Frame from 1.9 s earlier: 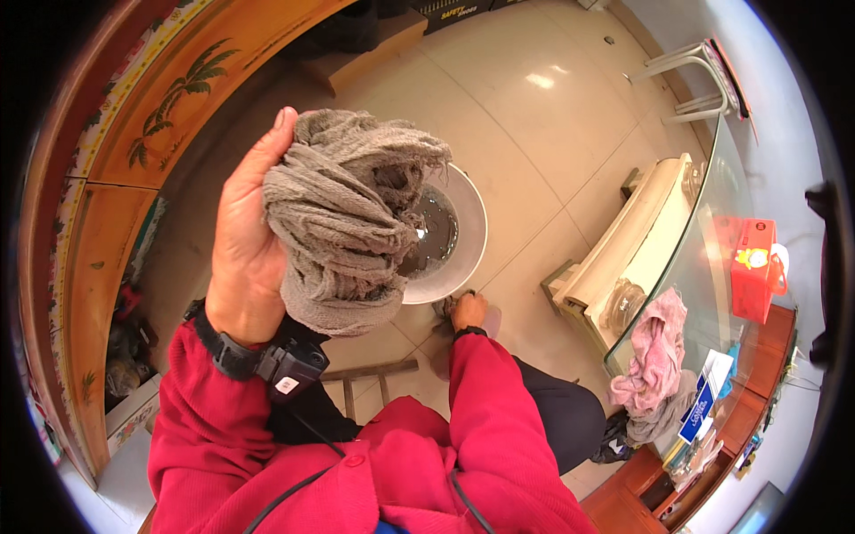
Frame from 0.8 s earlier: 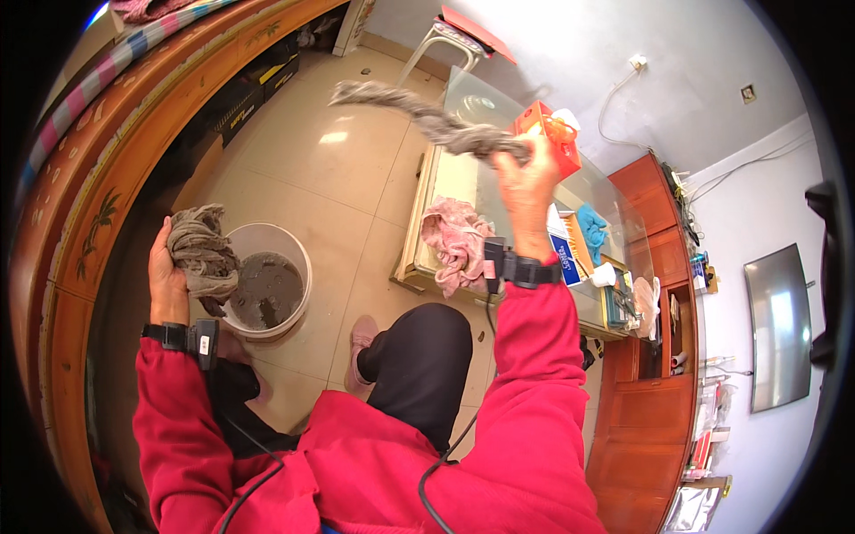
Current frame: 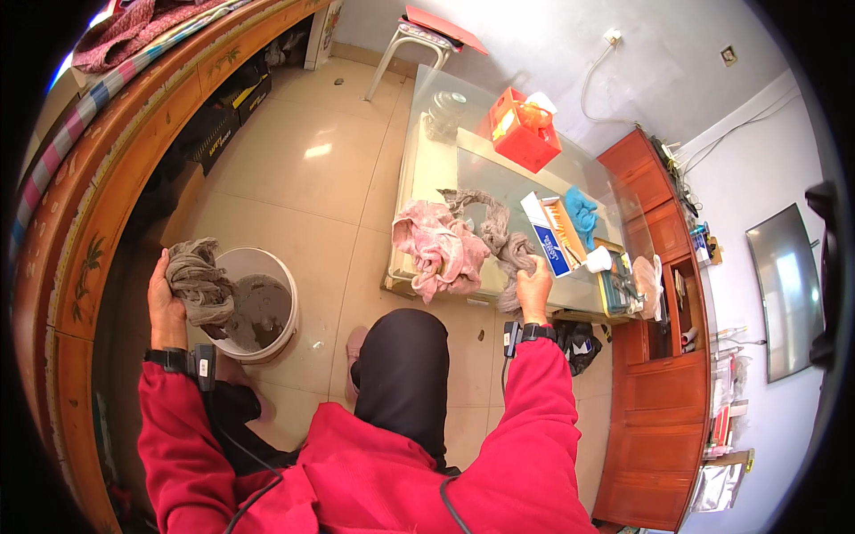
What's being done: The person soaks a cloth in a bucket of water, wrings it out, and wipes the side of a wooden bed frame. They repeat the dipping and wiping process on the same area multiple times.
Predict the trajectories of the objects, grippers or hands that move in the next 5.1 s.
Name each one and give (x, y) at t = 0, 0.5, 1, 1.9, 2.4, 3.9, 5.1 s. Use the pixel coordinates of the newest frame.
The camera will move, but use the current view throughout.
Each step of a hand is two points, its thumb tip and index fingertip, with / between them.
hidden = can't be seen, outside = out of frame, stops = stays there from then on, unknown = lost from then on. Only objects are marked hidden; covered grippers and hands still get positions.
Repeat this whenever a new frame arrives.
gray-brown cloth: (200, 283) (201, 283) (206, 281) (228, 274) (245, 301) (261, 264) (241, 256)
gray rag: (516, 262) (478, 178) (474, 180) (465, 167) stops
left hand: (164, 248)/(178, 246) (167, 248)/(179, 247) (173, 247)/(180, 247) (186, 237)/(200, 239) (197, 285)/(206, 289) (176, 303)/(164, 273) (177, 235)/(206, 223)
right hand: (521, 271)/(531, 254) (496, 209)/(492, 180) (499, 226)/(484, 195) (301, 301)/(288, 235) (251, 264)/(251, 252) (317, 78)/(310, 71) (248, 320)/(243, 281)

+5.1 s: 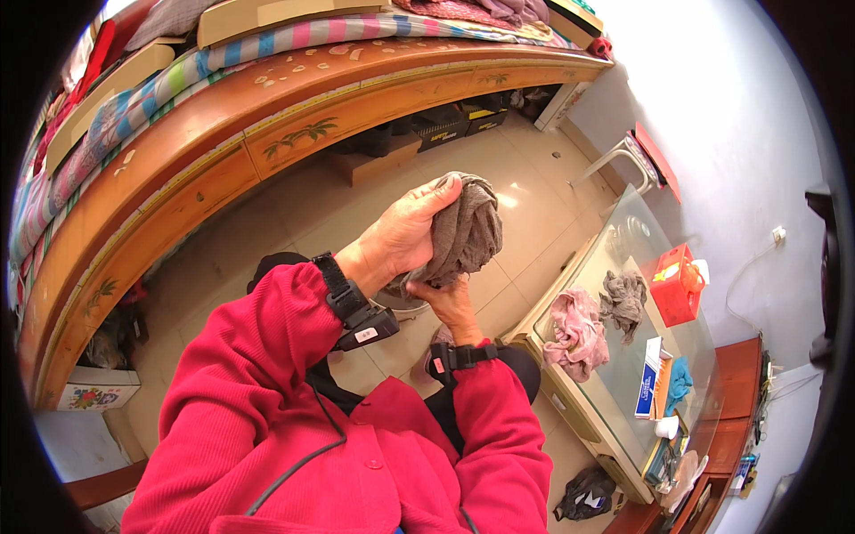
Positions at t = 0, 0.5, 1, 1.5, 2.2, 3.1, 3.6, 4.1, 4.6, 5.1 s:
gray-brown cloth: (462, 230) (442, 251) (412, 244) (412, 247) (298, 136) (311, 148) (344, 128) (297, 145) (366, 123) (420, 116)
left hand: (451, 177)/(474, 188) (375, 206)/(393, 213) (396, 228)/(407, 226) (308, 183)/(314, 166) (119, 157)/(120, 136) (122, 162)/(123, 143) (115, 155)/(118, 134) (257, 216)/(263, 204) (296, 168)/(304, 168) (314, 172)/(322, 172)
right hand: (415, 277)/(432, 248) (495, 254)/(507, 237) (461, 251)/(477, 224) (423, 241)/(417, 234) (278, 158)/(293, 130) (299, 171)/(312, 161) (333, 129)/(355, 111) (291, 159)/(292, 139) (348, 126)/(382, 116) (412, 106)/(432, 100)

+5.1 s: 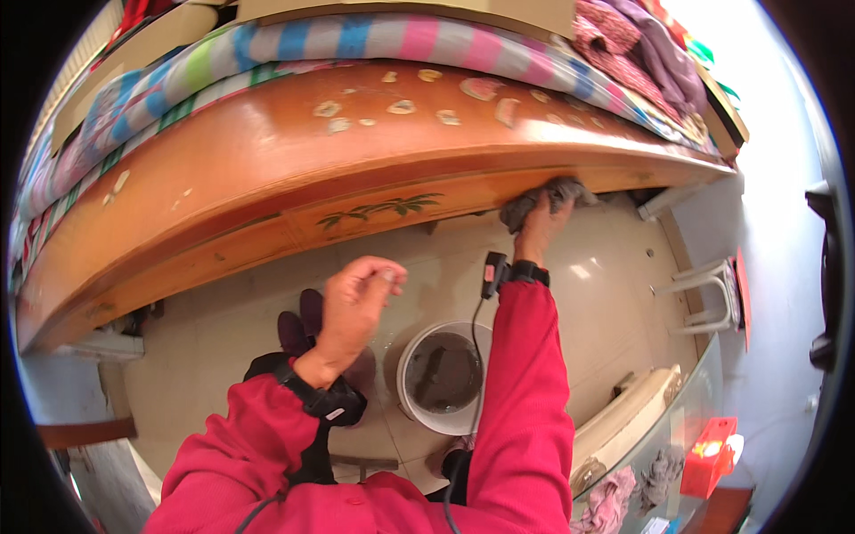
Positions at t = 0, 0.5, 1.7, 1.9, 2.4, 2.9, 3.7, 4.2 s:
gray-brown cloth: (545, 200) (346, 222) (496, 192) (540, 179) (528, 188) (509, 190) (586, 193) (553, 182)
left hand: (389, 273)/(401, 274) (396, 301)/(404, 294) (437, 288)/(447, 289) (436, 288)/(445, 287) (438, 271)/(446, 272) (442, 265)/(452, 268) (446, 264)/(454, 268) (431, 260)/(440, 264)
right hand: (541, 186)/(565, 183) (329, 252)/(323, 246) (467, 212)/(496, 190) (533, 187)/(558, 172) (522, 192)/(550, 180) (489, 204)/(518, 183) (593, 181)/(600, 181) (553, 185)/(571, 177)

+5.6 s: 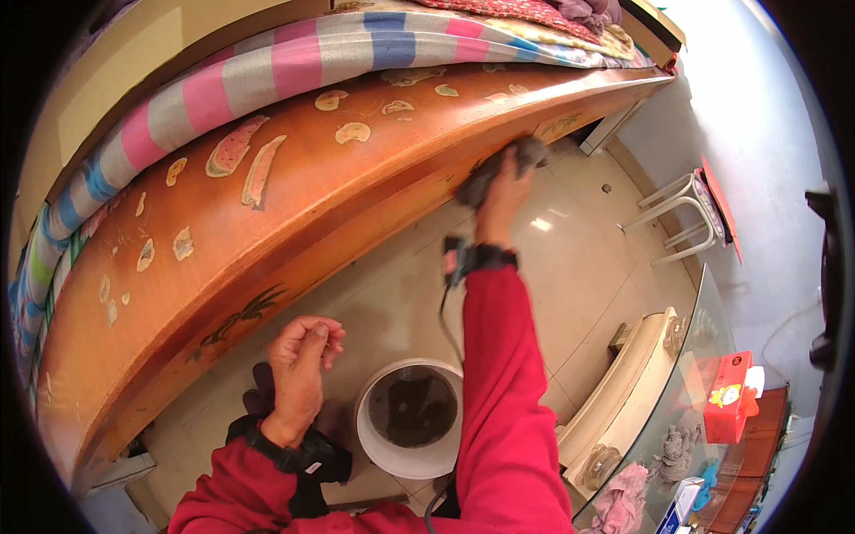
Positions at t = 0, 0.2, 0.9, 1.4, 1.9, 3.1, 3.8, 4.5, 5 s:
gray-brown cloth: (502, 167) (408, 237) (386, 217) (446, 177) (531, 141) (426, 181) (380, 396) (362, 371) (378, 362)
white plastic bucket: (413, 417) (413, 417) (413, 417) (413, 417) (413, 417) (413, 417) (413, 417) (419, 413) (467, 379)
left hand: (320, 324)/(334, 328) (332, 325)/(346, 326) (308, 332)/(323, 330) (304, 338)/(308, 323) (307, 333)/(310, 320) (285, 363)/(283, 344) (371, 399)/(385, 371) (354, 352)/(359, 334) (368, 345)/(376, 328)
right hand: (509, 150)/(521, 152) (395, 234)/(429, 217) (346, 237)/(411, 205) (421, 176)/(472, 163) (533, 132)/(538, 133) (389, 171)/(439, 165) (437, 384)/(429, 348) (440, 430)/(442, 431) (467, 409)/(469, 406)

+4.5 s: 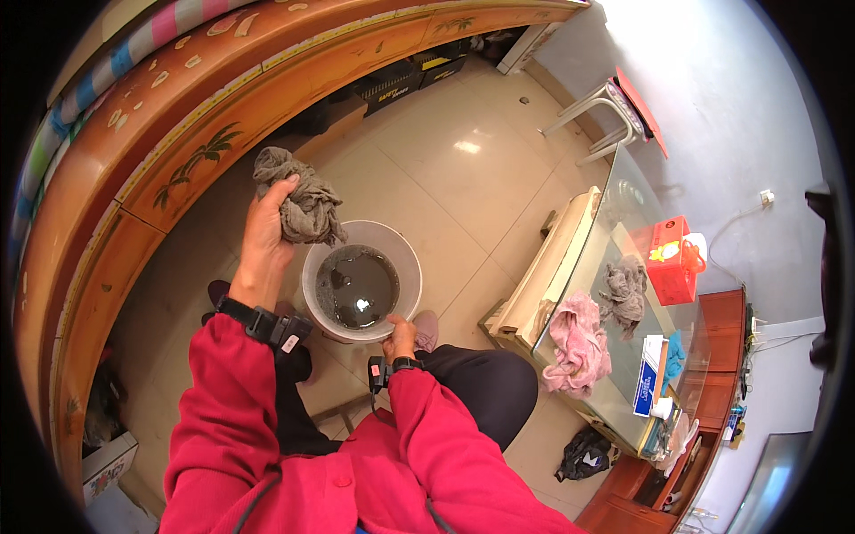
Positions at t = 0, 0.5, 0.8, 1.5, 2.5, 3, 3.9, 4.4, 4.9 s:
gray-brown cloth: (301, 198) (314, 189) (322, 185) (347, 196) (285, 265) (280, 226) (340, 159) (350, 192) (356, 179)
white plastic bucket: (362, 280) (401, 244) (452, 218) (477, 210) stops
small wooden stool: (342, 415) (342, 415) (342, 415) (342, 415) (342, 415) (342, 415) (337, 366) (342, 354) (342, 354)
left hand: (293, 176)/(297, 167) (304, 171)/(310, 163) (314, 165)/(318, 157) (342, 179)/(349, 170) (258, 247)/(280, 230) (264, 206)/(280, 193) (344, 153)/(351, 142) (353, 174)/(357, 171) (288, 184)/(296, 183)
right hand: (389, 312)/(391, 314) (411, 286)/(413, 286) (451, 256)/(451, 256) (422, 244)/(414, 253) (513, 234)/(499, 229) (329, 405)/(328, 405) (338, 382)/(340, 390) (381, 178)/(378, 165) (364, 152)/(368, 144)

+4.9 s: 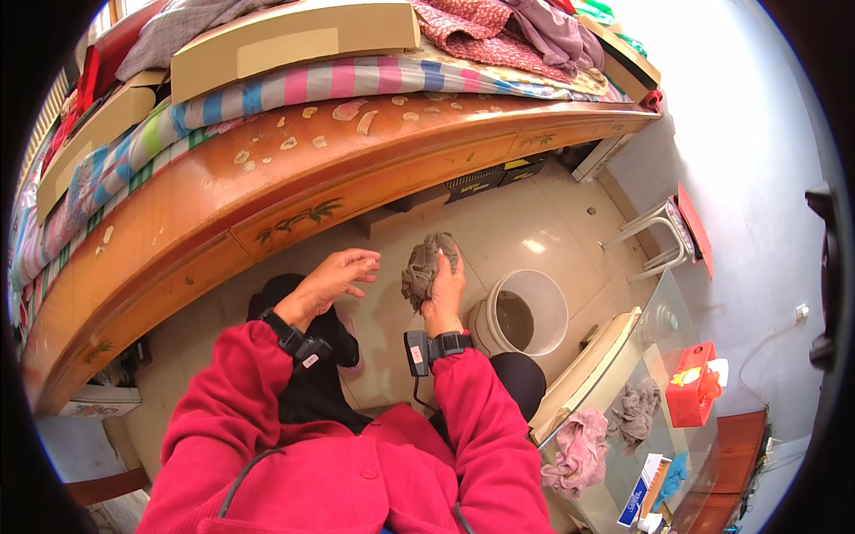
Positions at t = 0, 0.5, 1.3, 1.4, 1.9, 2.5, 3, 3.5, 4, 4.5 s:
gray-brown cloth: (427, 270) (426, 175) (478, 155) (513, 151) (429, 184) (484, 158) (468, 157) (523, 143) (522, 161) (497, 165)
left hand: (372, 261)/(378, 260) (371, 269)/(379, 271) (378, 316)/(382, 304) (379, 315)/(384, 302) (381, 351)/(384, 343) (392, 352)/(398, 343) (397, 357)/(405, 348) (403, 357)/(407, 351) (402, 357)/(411, 348) (411, 354)/(413, 348)
right hand: (439, 250)/(444, 241) (420, 174)/(455, 158) (475, 151)/(499, 143) (510, 144)/(519, 147) (425, 183)/(456, 174) (483, 155)/(509, 146) (465, 154)/(496, 140) (525, 133)/(536, 137) (526, 152)/(530, 153) (503, 155)/(511, 155)

